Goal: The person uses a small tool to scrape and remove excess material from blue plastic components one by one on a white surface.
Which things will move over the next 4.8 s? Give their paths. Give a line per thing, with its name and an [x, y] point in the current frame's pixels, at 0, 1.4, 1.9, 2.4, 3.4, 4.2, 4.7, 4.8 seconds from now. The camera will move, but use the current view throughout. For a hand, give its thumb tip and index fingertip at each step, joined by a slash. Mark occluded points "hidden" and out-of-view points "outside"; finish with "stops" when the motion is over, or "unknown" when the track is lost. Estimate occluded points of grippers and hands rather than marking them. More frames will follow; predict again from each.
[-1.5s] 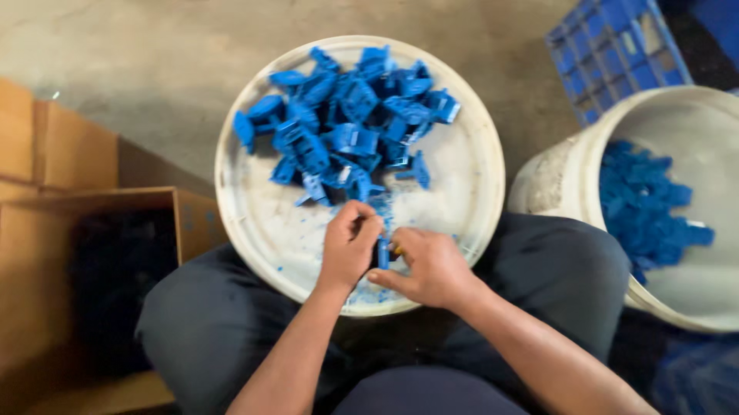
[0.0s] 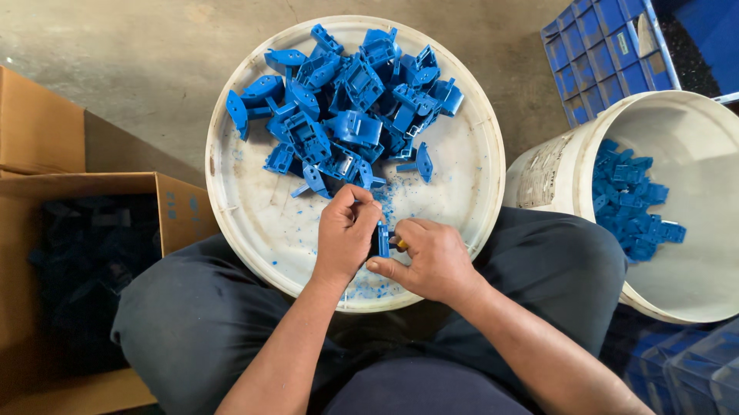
blue plastic component: [380, 240] [378, 234] [377, 230] [377, 232] [389, 219] [354, 225] [373, 222] [376, 222]
small yellow-handled scraping tool: [400, 243] [402, 244] [410, 219] [405, 222] hidden hidden [405, 224] [403, 226]
left hand: [375, 205]/[375, 208] [370, 200]/[368, 202] [363, 199]/[376, 213] [365, 199]/[377, 213] [375, 204]/[367, 227] [354, 207]/[343, 212] [369, 224]/[367, 218] [373, 227]/[372, 220]
right hand: [368, 269]/[403, 247] [376, 258]/[402, 249] [379, 244]/[404, 218] [372, 260]/[404, 224] [376, 251]/[404, 252] [385, 235]/[390, 233] [375, 243]/[398, 226] [374, 244]/[399, 229]

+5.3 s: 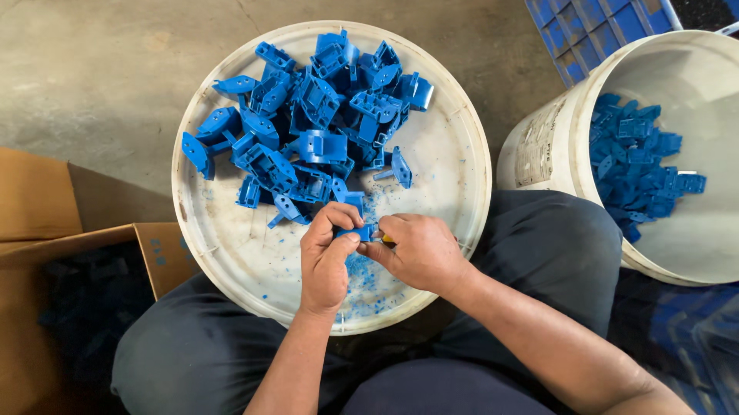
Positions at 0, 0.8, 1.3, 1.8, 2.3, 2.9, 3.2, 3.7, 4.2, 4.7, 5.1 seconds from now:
small yellow-handled scraping tool: [387, 239] [385, 242] [375, 242] [368, 246] [374, 244] [385, 208] [395, 231] [384, 233] [381, 238] [382, 246] [380, 250]
left hand: [353, 241]/[352, 234] [357, 239]/[352, 235] [326, 203]/[341, 223] [335, 204]/[338, 228] [337, 203]/[340, 231] [329, 201]/[339, 229] [358, 211]/[351, 225] [355, 208]/[358, 226] [357, 208]/[359, 226] [354, 205]/[356, 226] [350, 202]/[351, 225]
right hand: [357, 252]/[390, 242] [364, 251]/[395, 248] [380, 237]/[374, 243] [362, 252]/[364, 246] [362, 253]/[362, 241] [388, 215]/[380, 204] [378, 240]/[380, 221] [359, 273]/[381, 231] [358, 292]/[381, 237] [358, 276]/[387, 249] [357, 270]/[384, 253]

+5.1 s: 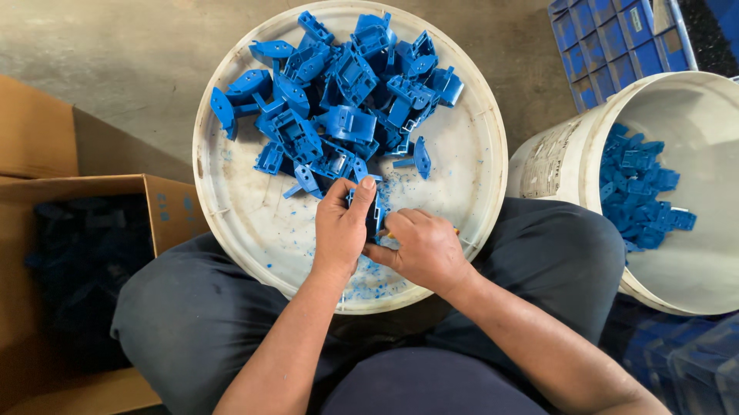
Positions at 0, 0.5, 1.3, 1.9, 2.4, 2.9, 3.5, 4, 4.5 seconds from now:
small yellow-handled scraping tool: [390, 234] [392, 232] [390, 234] [390, 236] [398, 221] [395, 229] [391, 220] stops
left hand: [369, 182]/[366, 205] [371, 182]/[371, 204] [366, 180]/[366, 204] [364, 181]/[363, 204] [330, 182]/[342, 187] [334, 183]/[349, 193] [359, 181]/[357, 194] stops
right hand: [366, 250]/[394, 237] [364, 251]/[396, 235] [362, 250]/[395, 236] [363, 255]/[394, 239] [369, 232]/[397, 230] [369, 232]/[398, 240] [364, 245]/[389, 219] stops

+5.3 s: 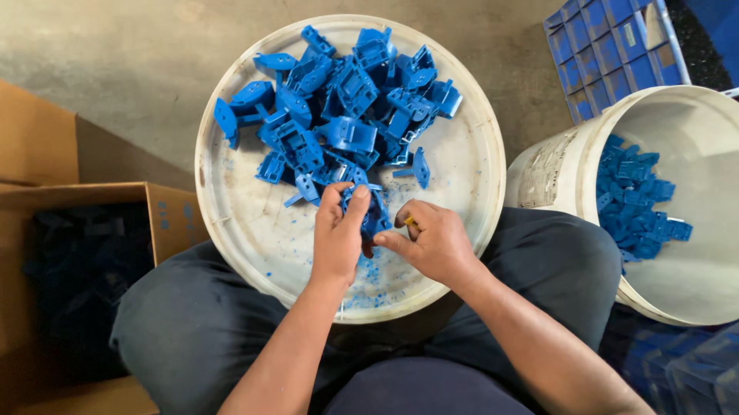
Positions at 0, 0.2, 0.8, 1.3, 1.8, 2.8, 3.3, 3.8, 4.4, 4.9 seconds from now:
blue plastic component: [372, 216] [368, 220] [371, 226] [363, 220] [371, 235] stops
small yellow-handled scraping tool: [409, 221] [400, 227] [395, 236] [400, 237] [399, 224] [395, 230] [392, 244] [394, 254] [401, 222] [399, 223]
left hand: [359, 193]/[361, 194] [341, 192]/[355, 198] [348, 190]/[360, 212] [334, 192]/[350, 196] [360, 205]/[364, 205] [369, 210]/[357, 216] [366, 209]/[353, 214] [363, 205]/[351, 214] [346, 204]/[366, 204] [351, 203]/[367, 213]
right hand: [377, 247]/[404, 228] [372, 256]/[397, 228] [370, 254]/[403, 240] [371, 258]/[399, 251] [381, 230]/[389, 236] [367, 286]/[395, 236] [362, 279]/[400, 248] [364, 271]/[399, 254] [375, 246]/[393, 226] [372, 251]/[398, 228]

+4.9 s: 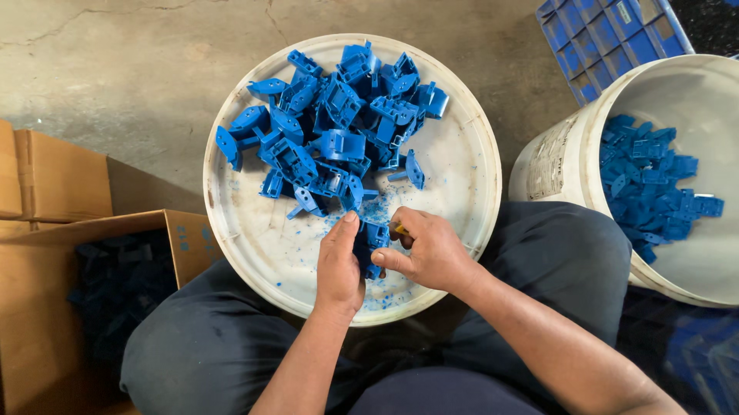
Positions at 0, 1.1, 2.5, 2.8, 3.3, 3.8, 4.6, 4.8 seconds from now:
small yellow-handled scraping tool: [400, 231] [399, 234] [399, 236] [398, 238] [391, 254] [394, 235] [392, 245] [399, 232]
left hand: [349, 215]/[367, 224] [352, 216]/[369, 224] [357, 215]/[363, 243] [360, 215]/[368, 241] [350, 214]/[356, 244] [350, 217]/[359, 245] [342, 220]/[357, 241] [345, 221]/[353, 223]
right hand: [373, 260]/[400, 235] [372, 262]/[402, 241] [370, 259]/[402, 239] [369, 260]/[402, 242] [373, 260]/[389, 263] [369, 260]/[395, 233] [367, 263]/[397, 254] [378, 248]/[384, 228]

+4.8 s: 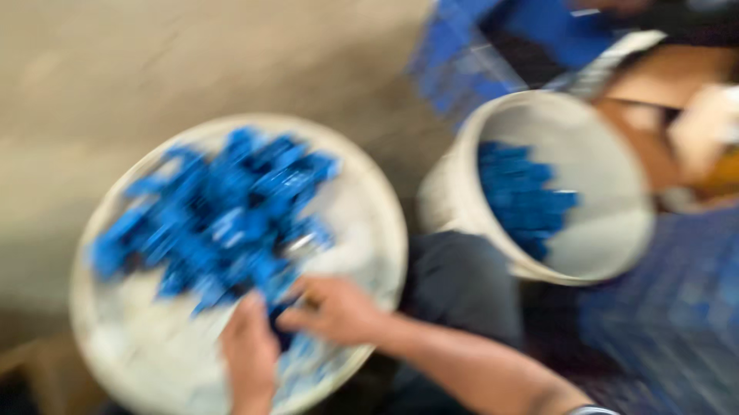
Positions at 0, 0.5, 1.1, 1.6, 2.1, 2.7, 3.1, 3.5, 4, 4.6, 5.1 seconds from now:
blue plastic component: [281, 319] [261, 321] [275, 322] [276, 321] [276, 322] [277, 331] [283, 334] [284, 333] [285, 332] [284, 329] [284, 325]
small yellow-handled scraping tool: [306, 302] [302, 280] [306, 310] [308, 313] [308, 317] [305, 311] [301, 317] [301, 318] [301, 324] [303, 328] [303, 321]
left hand: [254, 305]/[265, 304] [242, 289]/[245, 285] [276, 325]/[271, 320] [276, 324]/[271, 320] [275, 323]/[270, 319] [248, 307]/[269, 317] [262, 304]/[275, 325] [263, 305]/[276, 322] [264, 302]/[275, 323] [262, 299]/[274, 322] [262, 298]/[276, 317]
right hand: [287, 325]/[292, 303] [294, 290]/[292, 286] [283, 341]/[308, 313] [282, 339]/[313, 314] [282, 340]/[319, 322] [286, 359]/[301, 310] [285, 386]/[299, 315] [285, 383]/[307, 319] [285, 381]/[305, 319] [284, 371]/[309, 327] [286, 365]/[305, 319]

